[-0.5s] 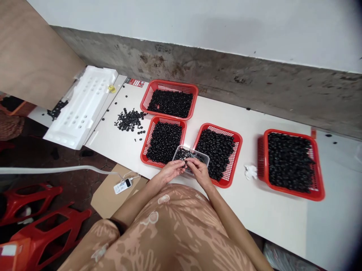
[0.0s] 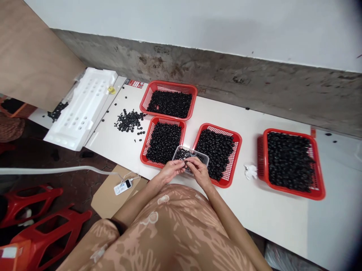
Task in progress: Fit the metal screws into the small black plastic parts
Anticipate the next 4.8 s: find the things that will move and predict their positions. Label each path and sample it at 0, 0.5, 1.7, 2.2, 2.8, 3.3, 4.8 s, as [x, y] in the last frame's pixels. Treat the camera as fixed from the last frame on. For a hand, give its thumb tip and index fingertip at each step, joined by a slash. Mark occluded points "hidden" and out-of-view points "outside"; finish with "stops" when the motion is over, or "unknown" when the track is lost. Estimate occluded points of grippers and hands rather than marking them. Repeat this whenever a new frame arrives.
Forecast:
small black plastic part: [186, 162] [187, 163] [186, 165] [188, 166] [191, 170] [190, 171] [187, 168]
left hand: [184, 164]/[185, 163] [187, 165]/[187, 156] [187, 164]/[188, 166] [189, 166]/[189, 171] [190, 165]/[192, 172] [190, 168]/[192, 170] [189, 172]/[189, 175]
right hand: [189, 163]/[185, 161] [190, 163]/[185, 160] [183, 167]/[184, 161] [185, 168]/[186, 164] [189, 171]/[188, 168] [188, 172]/[187, 167] [186, 173]/[186, 166]

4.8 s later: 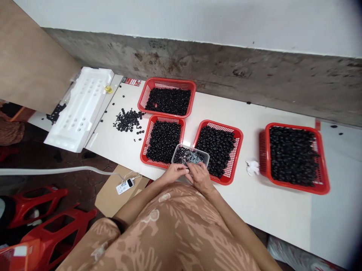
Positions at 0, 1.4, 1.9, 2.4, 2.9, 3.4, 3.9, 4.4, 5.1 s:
left hand: [189, 171]/[189, 174] [190, 169]/[193, 166] [190, 168]/[191, 165] [191, 169]/[194, 168] [192, 169]/[192, 170] [191, 166]/[192, 169] [189, 165]/[191, 166] [189, 168]/[190, 172] [191, 174]/[193, 171]
right hand: [186, 171]/[186, 165] [194, 167]/[189, 165] [196, 167]/[191, 166] [195, 168]/[189, 165] [195, 168]/[190, 165] [194, 169]/[189, 163] [187, 167]/[187, 160] [186, 172]/[184, 165] [189, 173]/[186, 165]

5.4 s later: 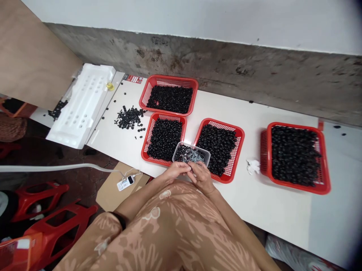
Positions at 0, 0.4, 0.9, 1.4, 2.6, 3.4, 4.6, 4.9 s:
left hand: [192, 169]/[191, 172] [190, 164]/[191, 167] [180, 158]/[179, 157] [180, 159]/[179, 157] [182, 161]/[181, 161] [188, 159]/[188, 158] [187, 159]/[188, 161] [188, 158]/[190, 155]
right hand: [189, 171]/[186, 164] [192, 168]/[190, 161] [197, 147]/[196, 147] [184, 156]/[183, 156] [195, 156]/[193, 156] stops

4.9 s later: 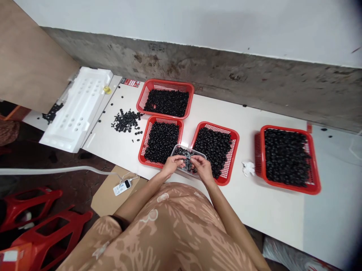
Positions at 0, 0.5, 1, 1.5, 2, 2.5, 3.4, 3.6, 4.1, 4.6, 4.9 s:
small black plastic part: [190, 158] [188, 159] [183, 173] [184, 168] [184, 164] [185, 159] [188, 162] [187, 164] stops
left hand: [185, 161]/[187, 158] [186, 160]/[186, 157] [183, 176]/[185, 171] [181, 166]/[181, 164] [180, 165]/[180, 164] [185, 161]/[184, 160] [185, 164]/[187, 161] [186, 165]/[188, 161] [186, 164]/[186, 158] [187, 164]/[186, 165] [186, 165]/[185, 166]
right hand: [191, 159]/[190, 158] [190, 159]/[188, 159] [183, 176]/[183, 173] [198, 157]/[198, 158] [191, 155]/[193, 156] [186, 162]/[185, 160] [192, 163]/[188, 161] [191, 163]/[186, 162] [187, 167]/[186, 159] [184, 167]/[185, 159] [183, 166]/[184, 159]

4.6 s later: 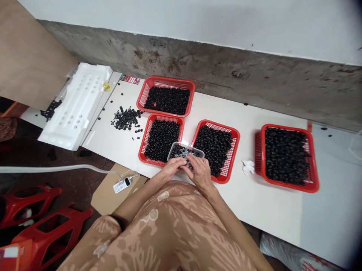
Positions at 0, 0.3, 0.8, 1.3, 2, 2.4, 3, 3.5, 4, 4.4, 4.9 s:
left hand: [188, 163]/[187, 164] [187, 163]/[185, 164] [187, 164]/[187, 165] [187, 162]/[187, 163] [188, 168]/[186, 173] [186, 166]/[189, 168] [190, 166]/[190, 170] [191, 172]/[188, 176] [188, 170]/[188, 168] [184, 167]/[183, 166] [182, 165]/[182, 164]
right hand: [185, 165]/[186, 157] [183, 165]/[184, 157] [190, 162]/[185, 162] [184, 164]/[184, 158] [184, 171]/[182, 167] [187, 170]/[185, 164] [187, 169]/[185, 161] [187, 174]/[183, 167] [212, 147]/[215, 136] [199, 152]/[196, 151] [189, 154]/[189, 156]

